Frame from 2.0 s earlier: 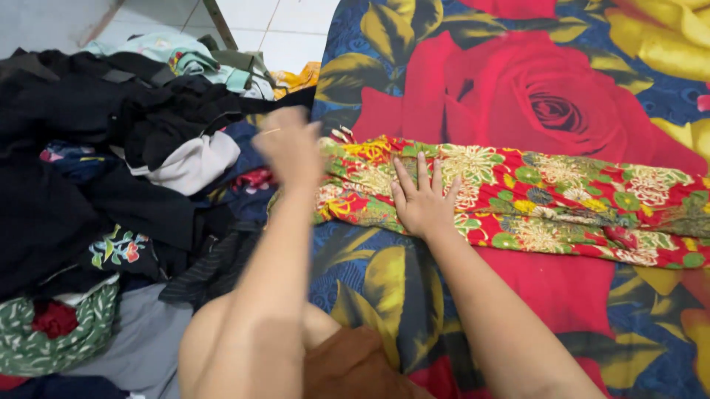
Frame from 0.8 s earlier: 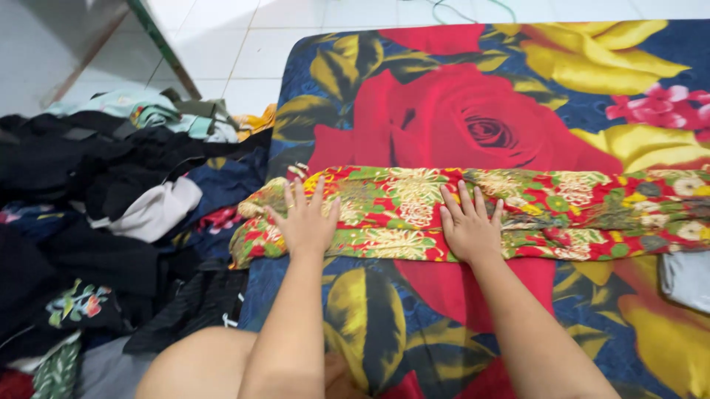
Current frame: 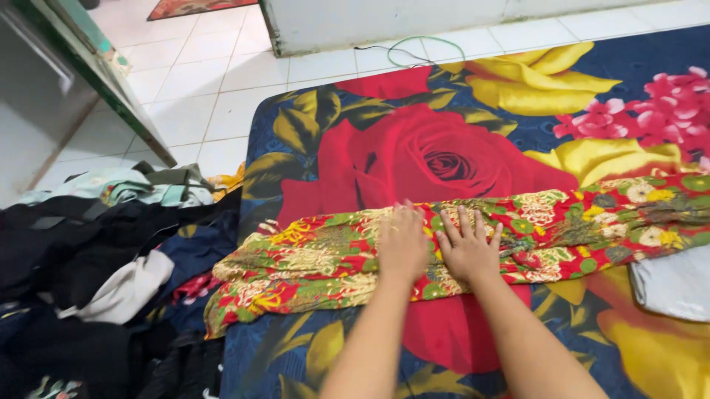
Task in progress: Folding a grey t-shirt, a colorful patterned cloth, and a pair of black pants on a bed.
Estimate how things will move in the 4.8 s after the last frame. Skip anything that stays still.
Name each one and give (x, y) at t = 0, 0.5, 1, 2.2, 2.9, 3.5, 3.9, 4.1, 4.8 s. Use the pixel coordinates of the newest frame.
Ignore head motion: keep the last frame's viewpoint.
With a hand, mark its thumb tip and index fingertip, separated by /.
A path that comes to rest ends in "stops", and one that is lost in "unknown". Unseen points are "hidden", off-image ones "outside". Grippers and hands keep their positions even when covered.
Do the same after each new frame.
red floral patterned cloth: (472, 244) (472, 244) (472, 244) (418, 221) (358, 266) (368, 264) stops
left hand: (418, 236)/(410, 207) (405, 235)/(393, 211) (358, 243)/(343, 216) (269, 231)/(292, 212) (222, 251)/(202, 261) (239, 279)/(228, 269) (381, 261)/(369, 238) (346, 248)/(333, 225) (273, 254)/(254, 237)
right hand: (439, 236)/(445, 209) (446, 235)/(451, 207) (522, 238)/(531, 226) (436, 241)/(429, 236) (407, 262)/(400, 248) (424, 242)/(430, 218) (431, 241)/(435, 216) (433, 239)/(437, 213) (466, 231)/(487, 211)

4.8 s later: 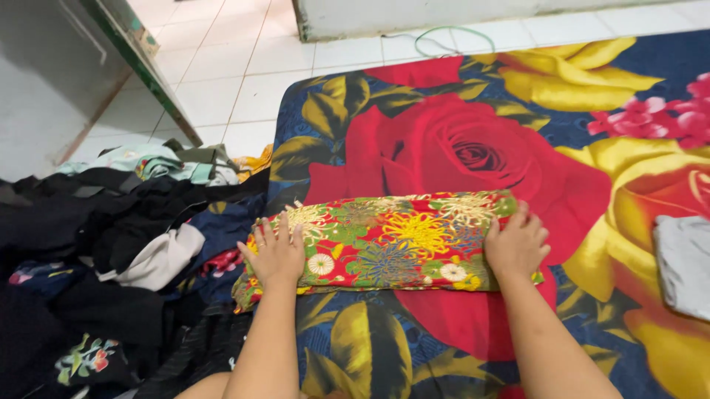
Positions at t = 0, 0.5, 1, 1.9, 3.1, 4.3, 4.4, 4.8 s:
red floral patterned cloth: (394, 242) (436, 244) (463, 240) (463, 240) (463, 240) (384, 249) (384, 246) (389, 247)
left hand: (299, 227)/(280, 210) (406, 226)/(394, 199) (440, 238)/(424, 209) (357, 227)/(340, 203) (380, 226)/(366, 202) (348, 234)/(337, 225) (346, 234)/(336, 225) (375, 228)/(369, 209)
right hand: (492, 217)/(514, 199) (563, 210)/(572, 195) (466, 236)/(468, 209) (565, 236)/(574, 212) (546, 233)/(553, 208) (395, 211)/(393, 196) (413, 215)/(411, 201) (392, 231)/(394, 212)

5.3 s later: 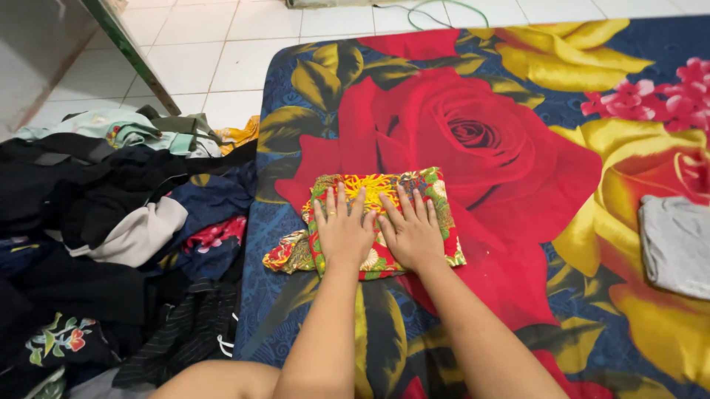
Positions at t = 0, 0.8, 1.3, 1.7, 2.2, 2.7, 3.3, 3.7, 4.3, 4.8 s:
red floral patterned cloth: (379, 224) (379, 224) (375, 230) (521, 203) (460, 234) (442, 240) stops
left hand: (371, 211)/(361, 186) (373, 202)/(357, 179) (335, 222)/(322, 197) (399, 197)/(414, 192) (367, 220)/(373, 223) (414, 244)/(393, 215) (421, 241)/(393, 204) (410, 242)/(390, 208) (390, 242)/(375, 213) (417, 244)/(402, 214)
right hand: (382, 220)/(384, 193) (400, 204)/(402, 179) (428, 214)/(444, 203) (500, 139)/(508, 116) (376, 249)/(372, 234) (422, 247)/(426, 216) (438, 216)/(439, 194) (459, 229)/(461, 200) (475, 226)/(481, 207) (429, 229)/(431, 200)

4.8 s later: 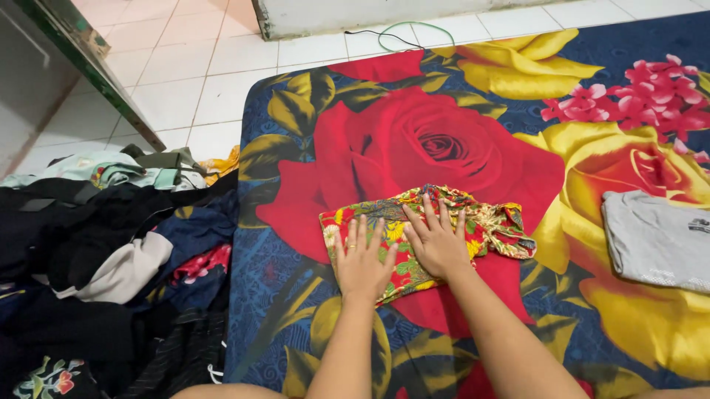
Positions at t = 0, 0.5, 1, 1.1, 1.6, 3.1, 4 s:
red floral patterned cloth: (410, 242) (410, 242) (405, 241) (425, 229) (511, 175) outside outside
black pinstriped shorts: (189, 352) (189, 352) (189, 352) (189, 352) (189, 352) (189, 352) (257, 252)
left hand: (395, 246)/(379, 218) (376, 243)/(342, 220) (379, 234)/(350, 223) (395, 222)/(370, 209) (459, 179)/(437, 173) (437, 213)/(432, 196) (250, 230)/(242, 230)
right hand: (407, 231)/(407, 204) (430, 222)/(446, 196) (437, 226)/(444, 222) (457, 215)/(460, 212) (537, 185)/(553, 170) (442, 209)/(444, 174) (282, 271)/(275, 244)

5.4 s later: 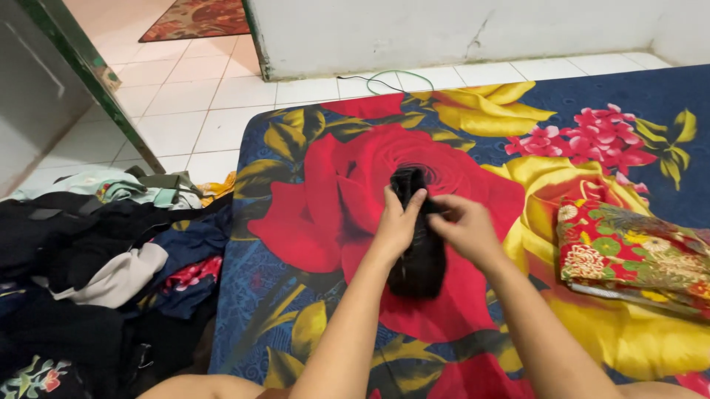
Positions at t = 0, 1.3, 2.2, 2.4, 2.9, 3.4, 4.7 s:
black pinstriped shorts: (417, 238) (433, 128) (404, 271) (404, 283) (403, 247) (403, 259) (518, 154)
left hand: (421, 191)/(402, 183) (391, 112)/(388, 110) (356, 317)/(366, 297) (354, 334)/(365, 316) (363, 238)/(352, 240) (398, 261)/(388, 233) (446, 211)/(441, 186)
right hand: (428, 220)/(427, 201) (488, 112)/(488, 112) (459, 312)/(454, 298) (465, 337)/(454, 325) (439, 228)/(443, 230) (399, 255)/(402, 231) (531, 154)/(538, 145)

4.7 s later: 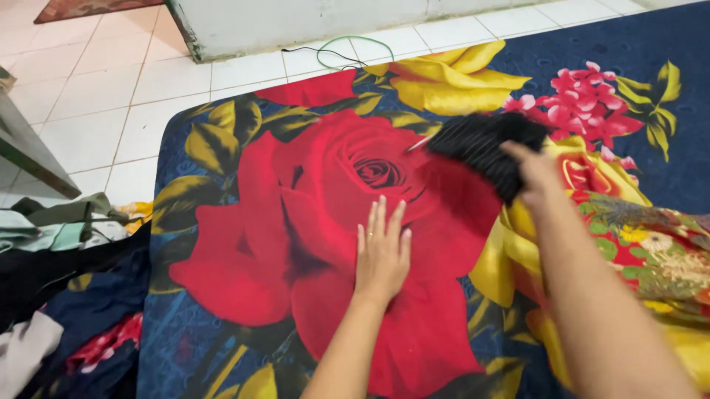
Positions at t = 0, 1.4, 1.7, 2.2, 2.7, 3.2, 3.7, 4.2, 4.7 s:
black pinstriped shorts: (486, 146) hidden hidden hidden hidden (527, 149) stops
navy floral garment: (98, 316) (8, 348) outside hidden hidden hidden hidden hidden hidden
black pants: hidden outside outside outside outside (244, 284) (324, 273) (346, 260) (380, 304)
left hand: (407, 234)/(398, 203) (103, 306)/(100, 296) (137, 277)/(109, 265) outside outside (259, 273)/(246, 253) (351, 378)/(307, 319) (419, 375)/(379, 349) (362, 256)/(338, 212)
right hand: (502, 146)/(508, 133) (217, 324)/(198, 318) (201, 335)/(184, 316) outside outside (362, 208)/(375, 205) (369, 265)/(419, 261) (382, 205)/(369, 211) (463, 207)/(412, 151)

